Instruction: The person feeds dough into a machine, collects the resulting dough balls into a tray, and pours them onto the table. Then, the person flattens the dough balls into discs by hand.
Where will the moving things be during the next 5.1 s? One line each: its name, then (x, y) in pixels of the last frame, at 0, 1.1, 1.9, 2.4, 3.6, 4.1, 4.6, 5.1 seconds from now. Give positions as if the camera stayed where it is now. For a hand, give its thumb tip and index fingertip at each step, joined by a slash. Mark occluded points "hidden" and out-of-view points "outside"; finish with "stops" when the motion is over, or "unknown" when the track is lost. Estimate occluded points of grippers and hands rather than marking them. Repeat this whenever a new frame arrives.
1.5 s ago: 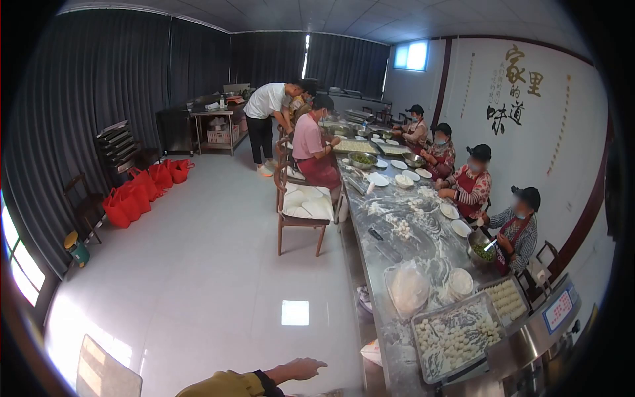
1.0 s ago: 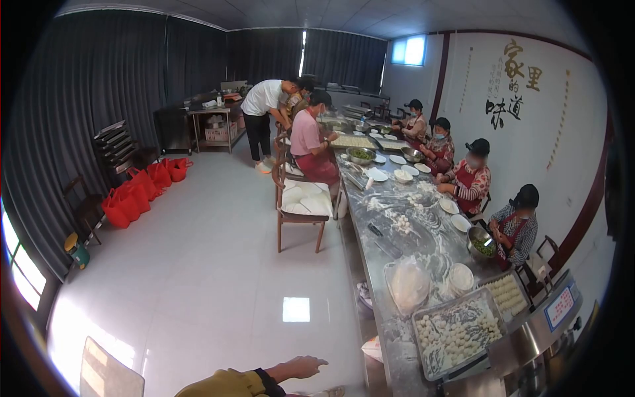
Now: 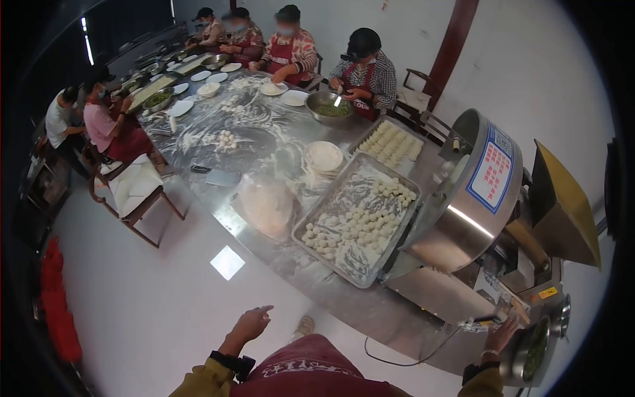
metal tray: (357, 218) (357, 218) (357, 218) (357, 218) (307, 206) (259, 194) (207, 172) (199, 180)
left hand: (268, 320)/(272, 307) (314, 124)/(318, 120) (360, 163)/(365, 164) (376, 212)/(388, 210) (279, 132)/(274, 131) (199, 155)/(199, 160) (156, 150)/(155, 154) (156, 161)/(154, 165)
right hand: (491, 329)/(513, 312) (479, 331)/(501, 332) (316, 338)/(334, 334) (304, 339)/(317, 339) (326, 294)/(337, 287) (328, 226)/(333, 224) (270, 189)/(280, 185) (256, 188)/(263, 185)

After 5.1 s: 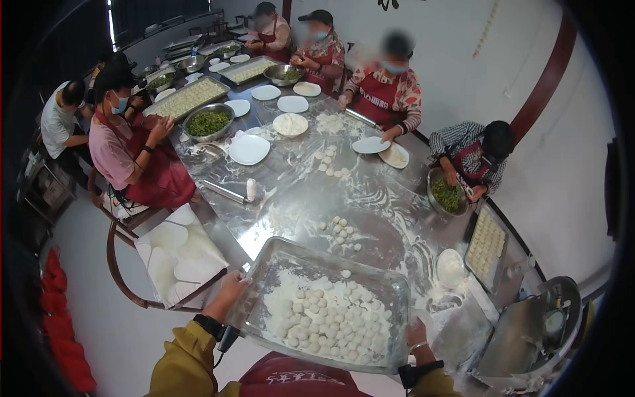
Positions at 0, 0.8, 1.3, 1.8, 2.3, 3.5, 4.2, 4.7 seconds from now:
metal tray: (322, 306) (331, 219) (323, 217) (326, 236) (329, 221) (360, 251) (451, 303) (469, 321)
left hand: (250, 280)/(243, 283) (272, 198)/(266, 199) (259, 192)/(256, 194) (252, 204)/(252, 204) (275, 174)/(278, 182) (302, 192)/(306, 188) (414, 238)/(418, 213) (337, 292)/(335, 284)
right hand: (407, 325)/(412, 320) (399, 232)/(404, 228) (396, 240)/(401, 234) (408, 246)/(403, 243) (413, 227)/(408, 230) (431, 288)/(432, 288) (438, 374)/(441, 369) (450, 361)/(448, 360)

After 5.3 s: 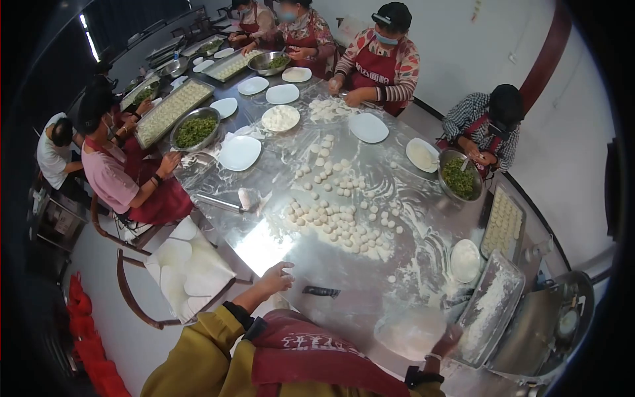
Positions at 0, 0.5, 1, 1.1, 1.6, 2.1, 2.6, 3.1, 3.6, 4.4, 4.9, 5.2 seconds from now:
small dough piece: hidden hidden hidden hidden hidden hidden (314, 145) (310, 132) (306, 120) stops
small dough piece: hidden hidden hidden hidden hidden hidden (335, 126) (329, 126) (322, 123) (311, 119) stops
left hand: (293, 278)/(293, 266) (287, 239)/(282, 218) (307, 197)/(311, 187) (302, 171)/(302, 160) (329, 165)/(339, 159) (315, 169)/(320, 163) (308, 171)/(311, 163) (323, 169)/(330, 159) (336, 176)/(341, 163) (341, 174)/(348, 162) (321, 156)/(325, 144) (340, 175)/(348, 163)
right hand: (448, 334)/(456, 324) (354, 264)/(372, 239) (321, 206)/(331, 190) (328, 192)/(339, 179) (342, 194)/(344, 186) (322, 181)/(321, 174) (338, 182)/(342, 176) (326, 182)/(331, 174) (346, 175)/(353, 167) (350, 188)/(356, 178) (323, 176)/(327, 173) (360, 176)/(368, 168)

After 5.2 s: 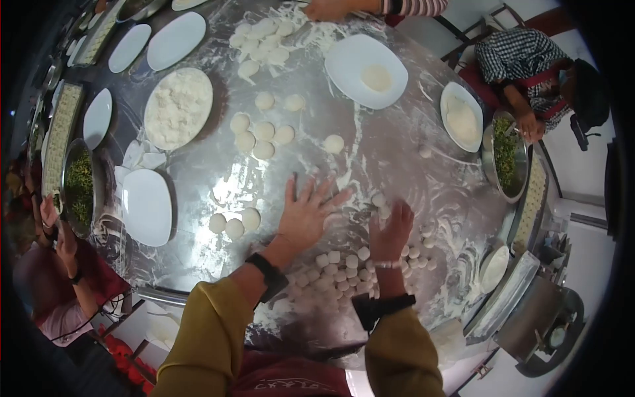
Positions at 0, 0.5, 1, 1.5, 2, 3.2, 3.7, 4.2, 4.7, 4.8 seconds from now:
small dough piece: (281, 217) (250, 208) (221, 198) stops
small dough piece: hidden (308, 223) (269, 223) (230, 223) (230, 223) (230, 223) (230, 223) (230, 223) (230, 223) hidden
left hand: (335, 215)/(348, 188) (304, 195)/(312, 165) (311, 200)/(319, 174) (346, 208)/(357, 183) (293, 197)/(300, 170) (332, 204)/(343, 175) (313, 201)/(323, 173) (350, 218)/(364, 194) (359, 218)/(373, 194) (364, 217)/(379, 195)
right hand: (376, 210)/(391, 193) (314, 231)/(320, 214) (342, 222)/(347, 210) (359, 235)/(366, 221) (329, 241)/(329, 224) (340, 229)/(346, 214) (322, 235)/(330, 217) (373, 237)/(387, 225) (366, 248)/(373, 232) (369, 250)/(374, 233)

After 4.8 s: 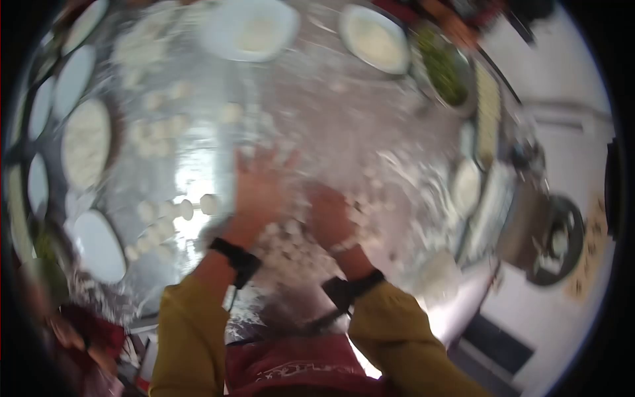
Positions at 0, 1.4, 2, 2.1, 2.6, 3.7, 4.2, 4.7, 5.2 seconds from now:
left hand: (285, 177)/(292, 148) (215, 179)/(215, 149) (284, 182)/(293, 151) (288, 184)/(298, 156) (224, 184)/(224, 153) (232, 214)/(225, 198) (263, 191)/(261, 156) (247, 184)/(246, 149) (242, 187)/(243, 160)
right hand: (305, 209)/(304, 190) (268, 209)/(264, 187) (281, 219)/(280, 202) (279, 238)/(275, 223) (263, 228)/(260, 208) (278, 211)/(279, 193) (275, 216)/(278, 191) (270, 220)/(272, 199) (274, 247)/(271, 233)

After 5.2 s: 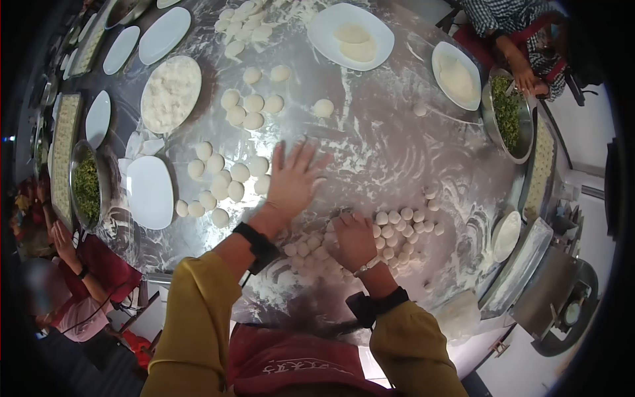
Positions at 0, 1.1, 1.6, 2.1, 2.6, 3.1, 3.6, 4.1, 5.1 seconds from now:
left hand: (320, 178)/(329, 153) (335, 256)/(341, 241) (337, 260)/(342, 245) (309, 222)/(305, 206) (338, 207)/(338, 170) (303, 183)/(307, 153) (329, 178)/(330, 151) (377, 200)/(392, 175) (330, 182)/(340, 155)
right hand: (332, 240)/(334, 227) (350, 260)/(352, 247) (353, 266)/(358, 250) (358, 256)/(360, 240) (367, 225)/(373, 212) (333, 216)/(337, 200) (347, 213)/(345, 201) (365, 236)/(370, 222) (364, 214)/(366, 203)

